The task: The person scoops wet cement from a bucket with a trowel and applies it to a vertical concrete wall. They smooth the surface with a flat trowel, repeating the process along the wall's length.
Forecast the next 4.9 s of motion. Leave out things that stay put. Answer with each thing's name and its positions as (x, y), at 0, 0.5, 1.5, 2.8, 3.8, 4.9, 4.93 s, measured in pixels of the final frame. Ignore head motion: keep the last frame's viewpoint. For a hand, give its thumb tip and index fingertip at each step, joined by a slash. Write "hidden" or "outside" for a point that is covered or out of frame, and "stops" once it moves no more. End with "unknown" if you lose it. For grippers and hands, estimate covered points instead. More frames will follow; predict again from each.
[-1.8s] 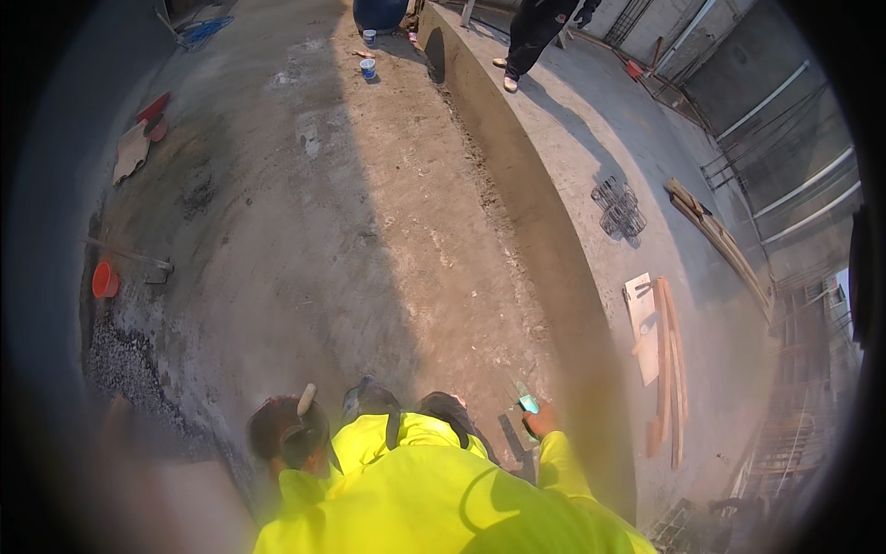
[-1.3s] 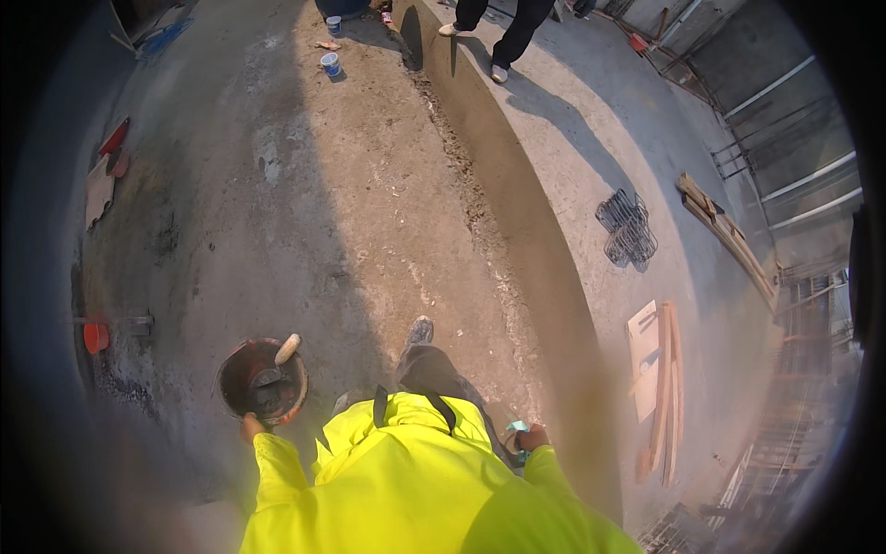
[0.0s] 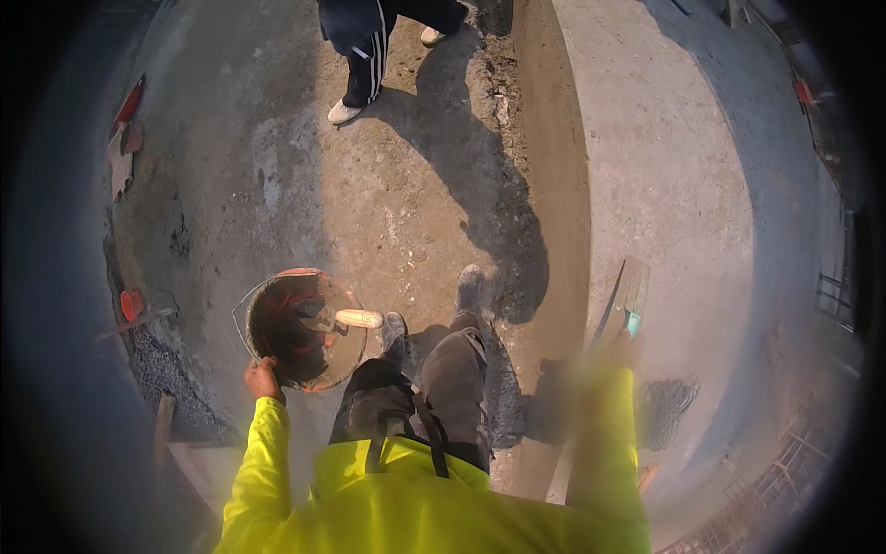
orange cement bucket with wire handle: (306, 330) (365, 296) (138, 329) (163, 256) (166, 270) (213, 69) (222, 59)
pointed trowel with wooden handle: (339, 320) (398, 270) (87, 303) (153, 231) (144, 193) (188, 46) (195, 40)
flat finishing trowel with teal handle: (630, 313) (629, 260) hidden hidden hidden (628, 299) (628, 299)
left hand: (271, 365)/(270, 362) (328, 305)/(328, 296) (107, 364)/(109, 360) (141, 257)/(143, 259) (143, 275)/(145, 277) (172, 47)/(184, 39) (182, 35)/(194, 27)
right hand: (622, 333)/(631, 333) (603, 256)/(614, 250) (92, 327)/(89, 312) (153, 231)/(154, 228) (141, 199)/(142, 193) (173, 61)/(187, 50) (180, 53)/(195, 43)

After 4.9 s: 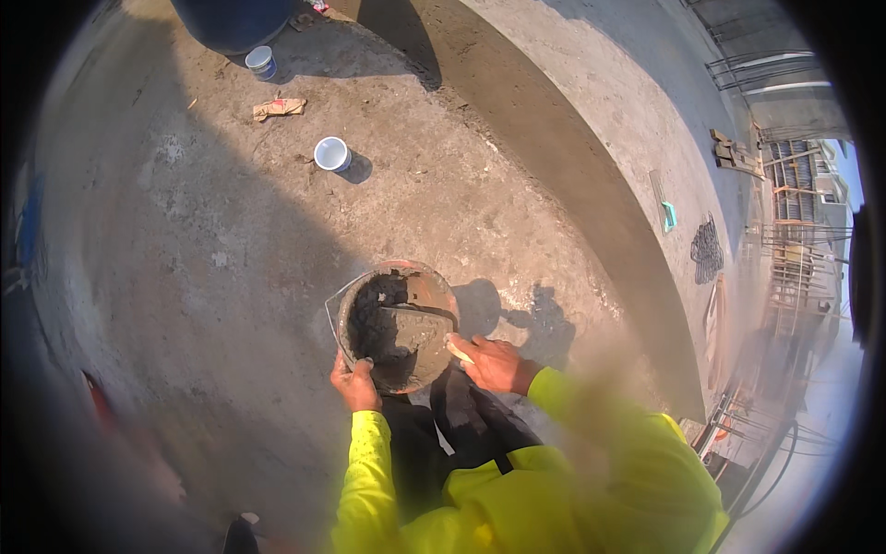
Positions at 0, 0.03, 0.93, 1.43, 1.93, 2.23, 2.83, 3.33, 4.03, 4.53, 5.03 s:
orange cement bucket with wire handle: (397, 327) (400, 309) (379, 197) (379, 197) (379, 197) (379, 197) (379, 197) (379, 197) (379, 197) (379, 197) (366, 190)
pointed trowel with wooden handle: (440, 337) (445, 321) (396, 213) (404, 214) (415, 221) (418, 215) (386, 177) (383, 188) (396, 165) (396, 168) (387, 170)
white and blue plastic tub: (332, 155) (332, 155) (332, 155) (333, 150) (369, 203) (366, 205) (325, 165) (339, 179) (338, 181) (283, 173) (278, 182)
left hand: (368, 363)/(355, 338) (370, 336)/(358, 309) (347, 155)/(344, 142) (338, 142)/(345, 136) (379, 178)/(379, 175) (376, 182)/(376, 179) (330, 151)/(335, 146) (335, 156)/(341, 151) (334, 159)/(339, 155) (289, 175)/(290, 169) (353, 167)/(352, 166)
right hand: (466, 368)/(452, 341) (469, 351)/(457, 324) (383, 214)/(387, 220) (393, 216)/(396, 221) (402, 224)/(406, 228) (406, 223)/(415, 222) (386, 194)/(391, 188) (382, 200)/(390, 194) (389, 182)/(394, 173) (389, 180)/(395, 175) (380, 182)/(388, 176)

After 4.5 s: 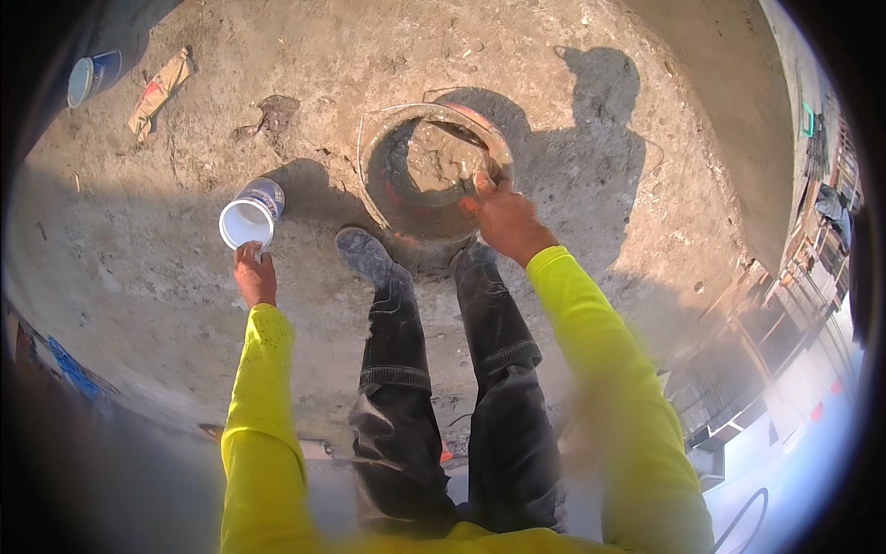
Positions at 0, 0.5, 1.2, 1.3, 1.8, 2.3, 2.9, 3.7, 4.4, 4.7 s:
orange cement bucket with wire handle: (435, 172) (416, 190) (630, 262) (669, 265) (787, 274) (768, 257) (698, 250) (652, 176) stops
pointed trowel with wooden handle: (478, 163) (465, 190) (686, 299) (725, 325) (806, 324) (772, 302) (696, 290) (675, 212) (796, 232) (779, 162)
white and blue plastic tub: (252, 217) (91, 67) stops
left hand: (267, 258)/(260, 247) (380, 206)/(374, 195) (675, 310)/(669, 284) (719, 319)/(713, 287) (842, 299)/(836, 270) (819, 273)/(810, 255) (743, 252)/(736, 236) (711, 132)/(713, 121) unknown
right hand: (479, 212)/(482, 182) (465, 239)/(472, 204) (681, 341)/(678, 312) (719, 372)/(709, 350) (804, 360)/(800, 331) (773, 333)/(765, 313) (695, 304)/(690, 300) (679, 223)/(665, 214) (804, 191)/(796, 205) (791, 150)/(779, 158)

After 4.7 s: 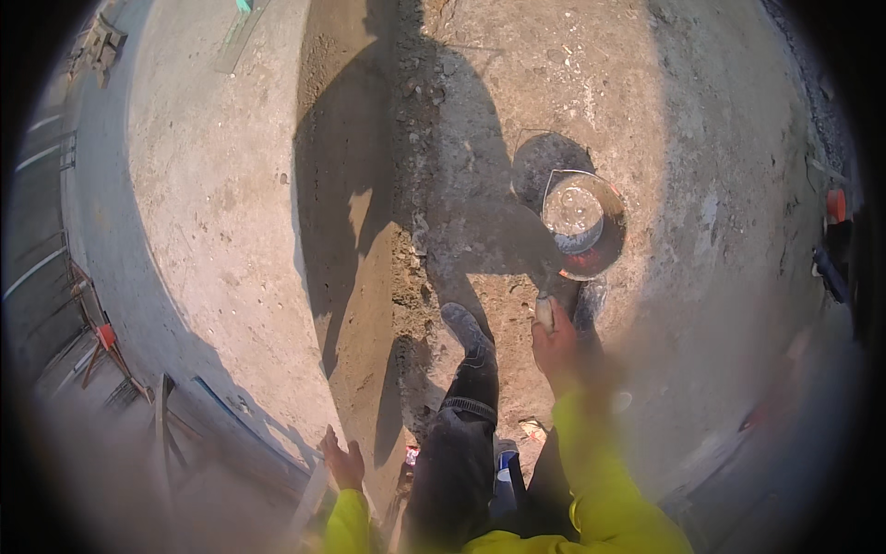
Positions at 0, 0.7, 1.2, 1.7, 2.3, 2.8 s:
pointed trowel with wooden handle: (543, 281) (613, 236) (652, 213) (342, 112) (601, 227) (636, 134)
left hand: (347, 445)/(325, 426) (542, 312)/(537, 285) (385, 368)/(362, 344) (322, 434)/(302, 417) (413, 356)/(398, 328) (275, 207)/(250, 216)
right hand: (531, 314)/(541, 291) (616, 266)/(614, 260) (646, 245)/(640, 242) (375, 146)/(380, 112) (603, 246)/(600, 249) (619, 172)/(618, 160)

